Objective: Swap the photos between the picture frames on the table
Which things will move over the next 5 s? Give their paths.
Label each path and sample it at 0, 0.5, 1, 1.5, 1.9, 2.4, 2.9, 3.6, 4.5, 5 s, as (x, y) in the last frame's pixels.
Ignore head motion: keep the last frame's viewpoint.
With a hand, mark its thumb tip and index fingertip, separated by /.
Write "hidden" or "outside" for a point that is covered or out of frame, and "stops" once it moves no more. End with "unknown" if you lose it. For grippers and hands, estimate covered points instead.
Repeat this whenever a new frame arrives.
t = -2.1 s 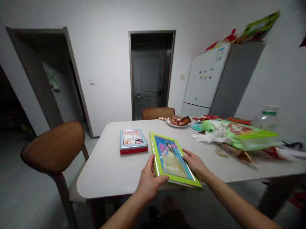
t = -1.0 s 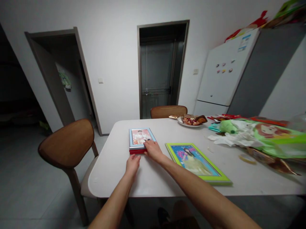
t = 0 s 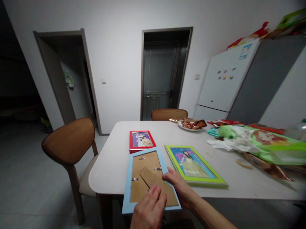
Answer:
brown backing board with stand: (149, 177) (145, 179) (145, 178) (143, 175) (143, 175) (142, 168) (143, 177) (145, 175) (113, 174) (114, 176)
left hand: (160, 207)/(166, 195) (162, 210)/(168, 201) (145, 211)/(144, 201) (144, 211)/(143, 198) (144, 212)/(143, 199) (144, 211)/(144, 198) (145, 213)/(144, 192) (149, 204)/(146, 186) (109, 174)/(107, 168) (115, 178)/(113, 167)
right hand: (162, 175)/(154, 169) (164, 180)/(160, 167) (158, 171)/(155, 172) (147, 195)/(144, 196) (144, 185)/(141, 184) (133, 175)/(132, 176) (141, 161)/(140, 160) (151, 179)/(149, 172) (164, 174)/(162, 163) (165, 169)/(164, 158)

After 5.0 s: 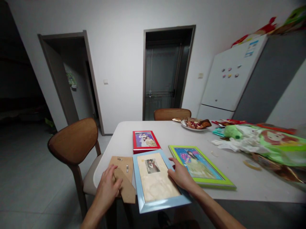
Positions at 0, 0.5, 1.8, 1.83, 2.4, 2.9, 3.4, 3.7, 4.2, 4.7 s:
brown backing board with stand: (120, 177) (110, 176) (110, 176) (110, 176) (110, 176) (110, 176) (110, 176) (116, 175) (117, 174) (154, 177)
pink portrait photo: hidden hidden (131, 174) (132, 174) (130, 167) hidden hidden hidden hidden hidden
beige printed insert sheet: (156, 176) (154, 168) (114, 180) (114, 180) (147, 165) (158, 174) (154, 176) (153, 177) (155, 176) hidden
left hand: (120, 178)/(118, 167) (158, 191)/(164, 173) (128, 199)/(134, 180) (128, 198)/(134, 179) (140, 172)/(142, 169) (149, 205)/(146, 182) (153, 207)/(152, 192) (120, 204)/(122, 178) (111, 191)/(111, 178) (148, 200)/(150, 189)
right hand: (170, 169)/(169, 159) (165, 165)/(168, 154) (147, 175)/(144, 162) (145, 174)/(143, 161) (157, 160)/(154, 157) (164, 163)/(158, 158) (161, 167)/(162, 165) (153, 168)/(152, 164) (124, 190)/(120, 175) (172, 193)/(162, 182)

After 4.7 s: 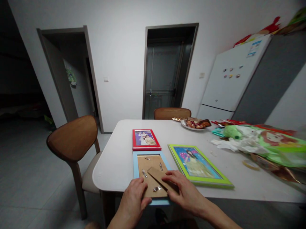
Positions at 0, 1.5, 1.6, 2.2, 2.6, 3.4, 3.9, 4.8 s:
light blue picture frame: (154, 176) (153, 175) (153, 174) (154, 175) (154, 176) (153, 175) (153, 175) (190, 151)
left hand: (147, 198)/(149, 186) (151, 208)/(148, 184) (151, 207)/(148, 184) (150, 210)/(149, 184) (151, 209)/(149, 186) (150, 209)/(149, 186) (153, 209)/(154, 191) (182, 160)/(175, 153)
right hand: (171, 191)/(161, 180) (157, 172)/(152, 170) (150, 173)/(145, 173) (145, 176)/(144, 177) (147, 155)/(149, 157) (157, 196)/(153, 201) (163, 185)/(155, 178) (207, 154)/(210, 146)

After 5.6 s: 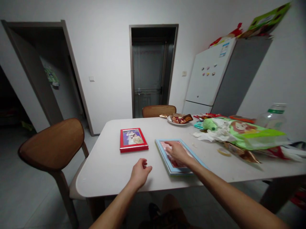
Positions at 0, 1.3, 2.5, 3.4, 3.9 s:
red picture frame: (133, 138) (142, 174) (139, 175) stops
brown backing board with stand: hidden (136, 176) (134, 176) (133, 176) (129, 177)
left hand: (150, 167)/(148, 161) (152, 204)/(159, 184) (141, 209)/(138, 192) (141, 209)/(139, 194) (141, 210)/(138, 186)
right hand: (167, 148)/(164, 143) (153, 162)/(153, 150) (140, 160)/(138, 158) (128, 168)/(128, 168) (143, 193)/(133, 184)

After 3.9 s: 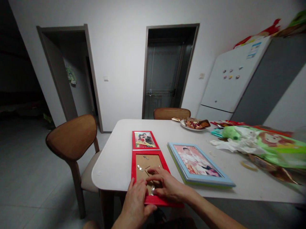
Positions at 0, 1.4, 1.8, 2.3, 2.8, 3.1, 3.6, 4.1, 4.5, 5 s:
red picture frame: (152, 176) (155, 176) (156, 176) (157, 172) (156, 174) (155, 176) (155, 176) (158, 176) stops
brown backing board with stand: (150, 174) (120, 169) (121, 173) (110, 172) stops
purple wedding photo: hidden hidden hidden hidden (128, 168) (128, 173) (130, 173) (129, 169) (136, 155) (133, 163)
beige printed insert sheet: hidden (153, 174) (154, 174) (150, 166) hidden hidden hidden hidden (138, 156) (144, 163)
left hand: (154, 210)/(151, 186) (111, 168)/(108, 163) (110, 173)/(109, 163) (162, 188)/(160, 167) (117, 175)/(111, 162) (116, 184)/(115, 172) (121, 188)/(121, 176) (127, 191)/(132, 171) (131, 173)/(134, 160) (134, 166)/(135, 162)
right hand: (157, 193)/(147, 183) (163, 169)/(160, 162) (168, 170)/(165, 160) (161, 160)/(163, 145) (168, 170)/(163, 159) (168, 173)/(163, 165) (163, 173)/(160, 161) (140, 169)/(138, 153) (140, 158)/(142, 143) (145, 171)/(145, 161)

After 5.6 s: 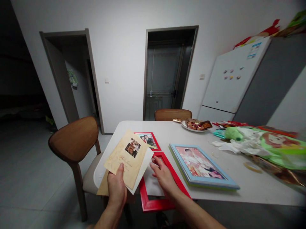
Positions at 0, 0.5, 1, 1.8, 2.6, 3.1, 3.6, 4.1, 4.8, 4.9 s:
red picture frame: (160, 179) (160, 179) (160, 178) (158, 177) (157, 177) (157, 177) (155, 176) stops
brown backing board with stand: (104, 186) (104, 186) (104, 186) (104, 186) (119, 174) (152, 176) (156, 175) stops
beige printed insert sheet: (127, 159) (159, 170) (159, 173) (156, 174) (156, 176) (156, 176) hidden hidden hidden hidden
left hand: (122, 164)/(119, 157) (147, 184)/(140, 169) (149, 212)/(148, 181) (148, 210)/(148, 187) (110, 192)/(110, 179) (146, 199)/(145, 184) (153, 198)/(153, 193) (156, 210)/(152, 189) (154, 206)/(150, 186) (154, 206)/(150, 186)
right hand: (149, 164)/(147, 158) (164, 165)/(160, 157) (163, 168)/(157, 159) (156, 166)/(162, 164) (121, 199)/(120, 179) (171, 195)/(159, 179) (168, 190)/(161, 182) (162, 172)/(163, 174) (159, 207)/(154, 196) (160, 209)/(153, 194)

